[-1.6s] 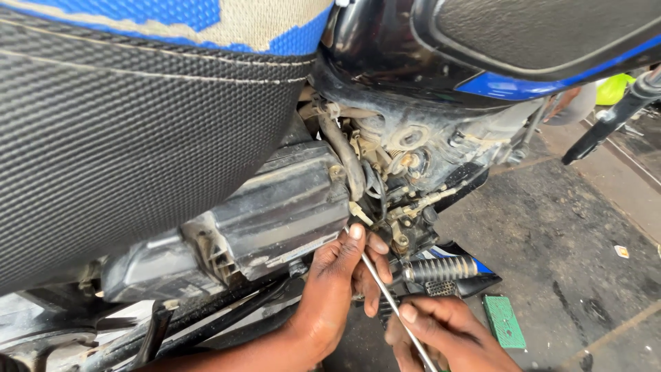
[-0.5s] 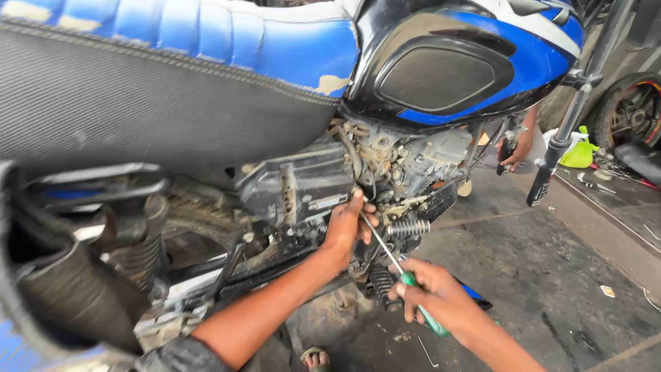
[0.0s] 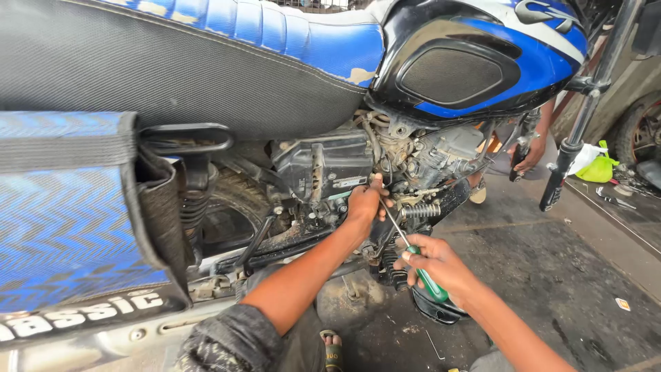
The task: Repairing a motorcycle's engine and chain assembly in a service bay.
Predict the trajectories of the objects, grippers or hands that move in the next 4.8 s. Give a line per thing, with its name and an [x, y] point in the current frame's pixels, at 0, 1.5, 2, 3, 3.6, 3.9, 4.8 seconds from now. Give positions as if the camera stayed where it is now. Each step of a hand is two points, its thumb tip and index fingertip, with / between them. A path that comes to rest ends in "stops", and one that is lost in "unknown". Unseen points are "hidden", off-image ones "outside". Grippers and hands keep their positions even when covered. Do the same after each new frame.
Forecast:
green-handled screwdriver: [409, 246] [419, 259] [416, 261] [416, 252] [414, 249] [414, 248] [397, 237]
left hand: [378, 175]/[385, 194] [399, 213]/[396, 204] [394, 213]/[392, 204] [392, 211]/[391, 199] [399, 215]/[403, 215] [400, 214]/[400, 201] [391, 208]/[391, 198]
right hand: [406, 256]/[397, 245] [397, 254]/[395, 232] [393, 252]/[388, 229] [397, 241]/[393, 213] [402, 228]/[392, 208] [398, 228]/[393, 209] [410, 251]/[400, 256]

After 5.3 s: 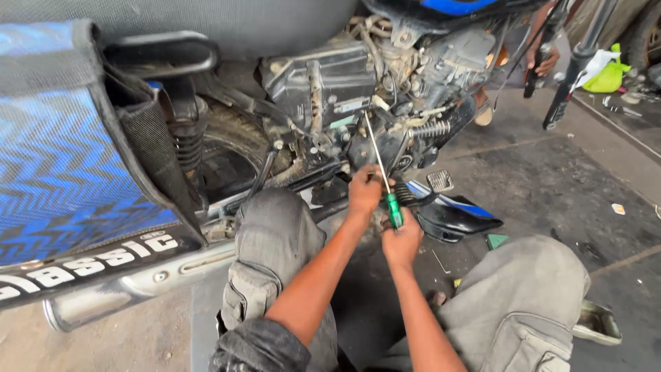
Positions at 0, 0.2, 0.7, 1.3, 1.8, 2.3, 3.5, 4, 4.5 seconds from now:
green-handled screwdriver: [383, 173] [382, 176] [384, 177] [390, 204] [358, 355] stops
left hand: [379, 177]/[382, 173] [385, 178]/[389, 174] [389, 179]/[395, 176] [394, 215]/[396, 215] [382, 239]/[385, 238] [388, 238]/[387, 239] [416, 224]/[422, 225] [316, 181]/[324, 171] [323, 162]/[329, 150]
right hand: [390, 224]/[393, 220] [386, 223]/[389, 222] [388, 219]/[388, 219] [376, 258]/[374, 258] [367, 262]/[373, 264] [365, 267]/[373, 264] [352, 210]/[354, 208] [341, 191]/[340, 156] [341, 180]/[338, 142]

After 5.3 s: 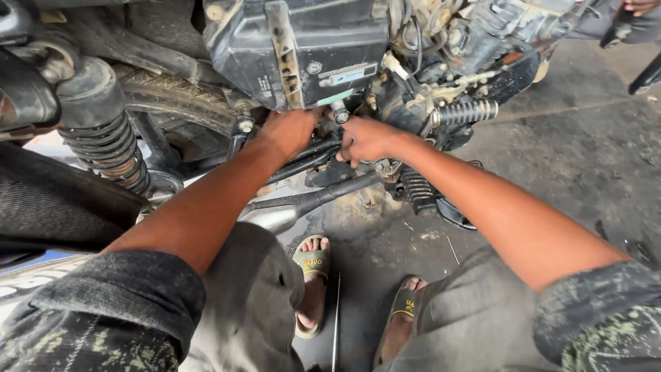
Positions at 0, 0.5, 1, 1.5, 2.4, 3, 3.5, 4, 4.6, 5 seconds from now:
left hand: [304, 119]/[316, 109] [299, 126]/[318, 102] [301, 118]/[320, 94] [301, 112]/[316, 98] [307, 138]/[311, 125] [306, 136]/[311, 124] [306, 137]/[310, 126] [303, 134]/[308, 132] [300, 125]/[304, 125] [300, 127]/[315, 110]
right hand: [340, 159]/[334, 116] [338, 155]/[336, 137] [338, 170]/[330, 127] [326, 124]/[336, 108] [329, 130]/[332, 121] [323, 123]/[331, 112] stops

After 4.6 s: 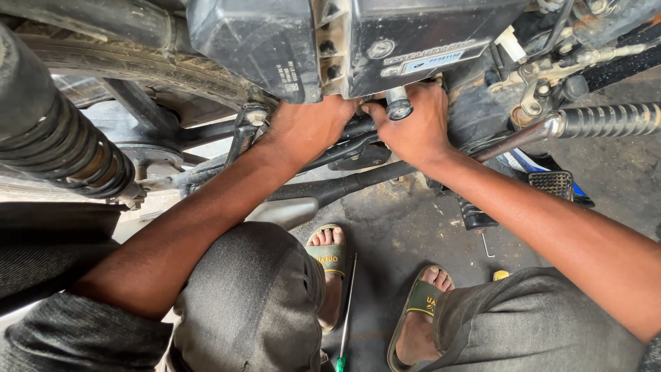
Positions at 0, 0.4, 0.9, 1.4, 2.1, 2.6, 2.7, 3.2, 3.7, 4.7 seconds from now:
left hand: [334, 107]/[338, 106] [334, 112]/[358, 90] [331, 106]/[359, 89] [334, 108]/[360, 90] [336, 113]/[358, 94] [332, 117]/[362, 92] [333, 114]/[360, 92] [338, 115]/[359, 94] [335, 115]/[349, 104] [331, 105]/[351, 85]
right hand: [369, 105]/[373, 98] [369, 105]/[375, 98] [371, 106]/[373, 96] [367, 110]/[372, 99] [369, 108]/[372, 102] [370, 106]/[370, 96] [370, 106]/[370, 97] [371, 105]/[371, 101] [375, 106]/[374, 101] [384, 116]/[373, 108]

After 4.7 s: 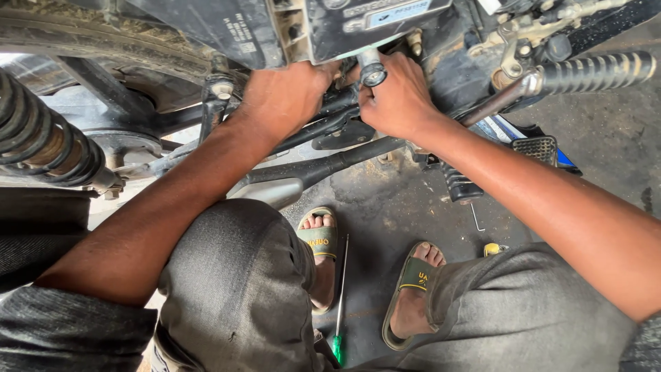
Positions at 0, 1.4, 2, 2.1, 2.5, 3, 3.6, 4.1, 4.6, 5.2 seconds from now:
left hand: [312, 80]/[331, 58] [314, 88]/[328, 67] [315, 83]/[326, 70] [319, 86]/[323, 71] [306, 77]/[307, 64] [302, 79]/[299, 64] [307, 79]/[307, 62] [305, 83]/[301, 82] [296, 85]/[291, 92] [314, 80]/[309, 73]
right hand: [368, 90]/[356, 82] [367, 93]/[355, 83] [365, 92]/[354, 80] [366, 92]/[358, 76] [356, 94]/[342, 43] [357, 93]/[348, 33] [362, 95]/[358, 73] [367, 95]/[354, 50] [435, 181]/[414, 178] [499, 157]/[486, 153]

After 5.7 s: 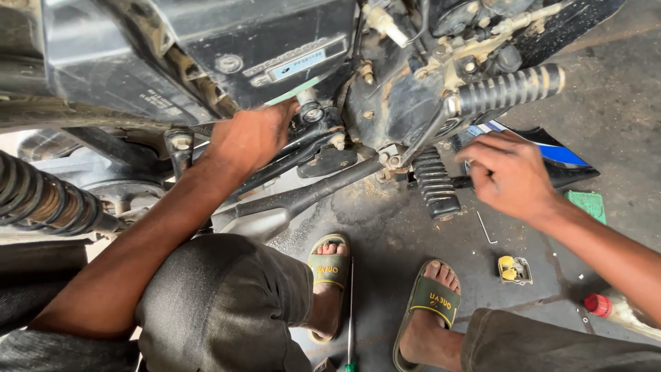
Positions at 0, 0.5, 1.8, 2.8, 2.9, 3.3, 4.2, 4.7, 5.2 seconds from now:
left hand: [291, 113]/[289, 102] [285, 118]/[289, 100] [285, 128]/[291, 112] [327, 173]/[313, 160] [319, 167]/[310, 157] [325, 169]/[312, 157] [316, 164]/[321, 157] [317, 164]/[321, 159] [319, 171]/[322, 168]
right hand: [476, 160]/[462, 158] [344, 198]/[331, 133] [315, 160]/[309, 130] [322, 152]/[313, 114] [323, 151]/[314, 113] [326, 151]/[311, 111] [328, 151]/[319, 140] [329, 151]/[318, 135] [329, 155]/[314, 134]

